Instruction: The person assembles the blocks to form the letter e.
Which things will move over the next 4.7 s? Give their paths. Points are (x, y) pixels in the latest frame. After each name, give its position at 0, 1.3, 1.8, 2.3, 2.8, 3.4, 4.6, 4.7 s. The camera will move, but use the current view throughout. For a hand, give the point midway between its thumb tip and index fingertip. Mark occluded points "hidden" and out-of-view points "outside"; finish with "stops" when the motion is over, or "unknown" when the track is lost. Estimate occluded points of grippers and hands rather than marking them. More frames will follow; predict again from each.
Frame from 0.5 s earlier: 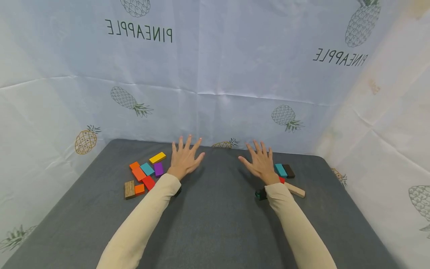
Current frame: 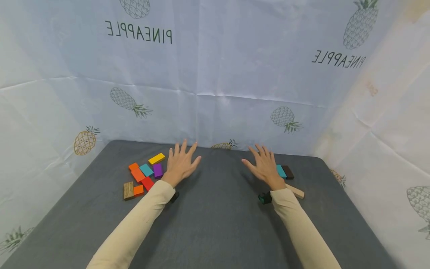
purple block: (158, 170) (158, 170) (158, 170) (158, 170) (158, 170) hidden (171, 168) (172, 169)
long pale wooden block: (295, 191) hidden hidden hidden hidden (291, 187) (288, 183) (286, 182)
left hand: (198, 150) (186, 159) (176, 161) (170, 164) (165, 168) (165, 169) (170, 170) (171, 170)
right hand: (247, 155) (264, 167) (272, 172) (279, 179) (283, 184) (286, 188) (285, 185) (282, 184)

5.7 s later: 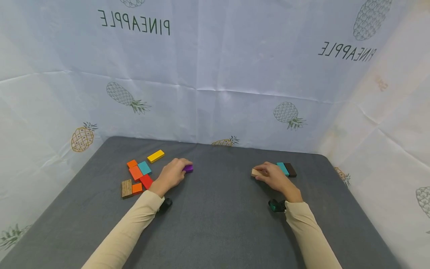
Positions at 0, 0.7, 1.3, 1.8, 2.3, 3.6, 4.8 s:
purple block: (187, 169) (194, 172) (199, 174) (208, 175) (214, 176) (214, 176) (219, 174)
long pale wooden block: (259, 174) (250, 177) (246, 177) (236, 178) (229, 177) stops
left hand: (187, 169) (194, 173) (200, 175) (208, 177) (214, 178) (216, 178) (222, 185)
right hand: (256, 175) (246, 178) (244, 179) (233, 179) (226, 179) (226, 179) (258, 174)

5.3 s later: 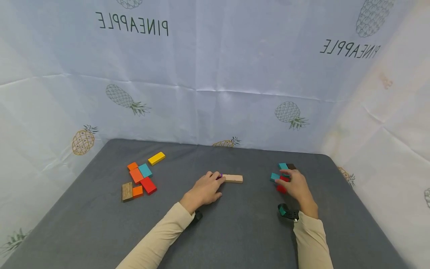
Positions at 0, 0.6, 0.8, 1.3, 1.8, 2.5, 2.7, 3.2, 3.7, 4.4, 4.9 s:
red block: (283, 185) (281, 185) (279, 185) (277, 184) (276, 173) (261, 171) (256, 174) (253, 177) (250, 174) (244, 168) (240, 167)
right hand: (279, 178) (282, 183) (281, 185) (280, 185) (277, 174) (260, 172) (256, 175) (255, 181) (251, 177) (246, 171) (242, 170)

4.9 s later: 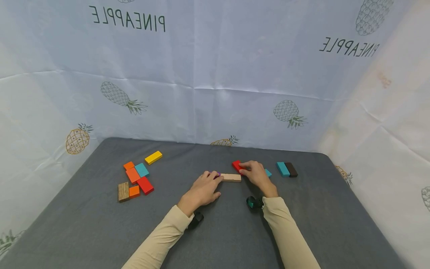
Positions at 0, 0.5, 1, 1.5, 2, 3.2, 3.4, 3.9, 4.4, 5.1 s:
right hand: (240, 169) (239, 170) (239, 170) (243, 169) (255, 166) (282, 167) (285, 166) (290, 169) stops

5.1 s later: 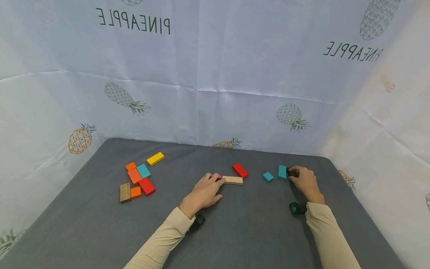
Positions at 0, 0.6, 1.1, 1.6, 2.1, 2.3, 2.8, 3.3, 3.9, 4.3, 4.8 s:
dark brown block: (293, 173) (287, 167) (274, 165) (265, 163) (254, 161) (249, 161) (238, 160) (231, 160) (224, 161) stops
right hand: (293, 176) (288, 168) (274, 166) (265, 165) (253, 162) (248, 163) (236, 162) (229, 161) (223, 163) (223, 162) (226, 165)

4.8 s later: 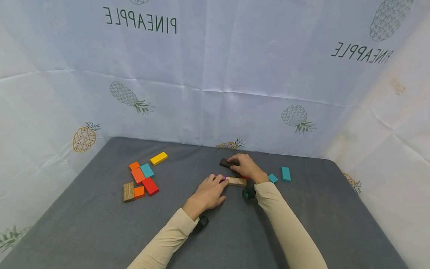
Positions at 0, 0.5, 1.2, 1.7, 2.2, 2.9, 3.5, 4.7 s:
right hand: (230, 166) (232, 166) (235, 163) (240, 163) (249, 164) (266, 164) (276, 167) (284, 173)

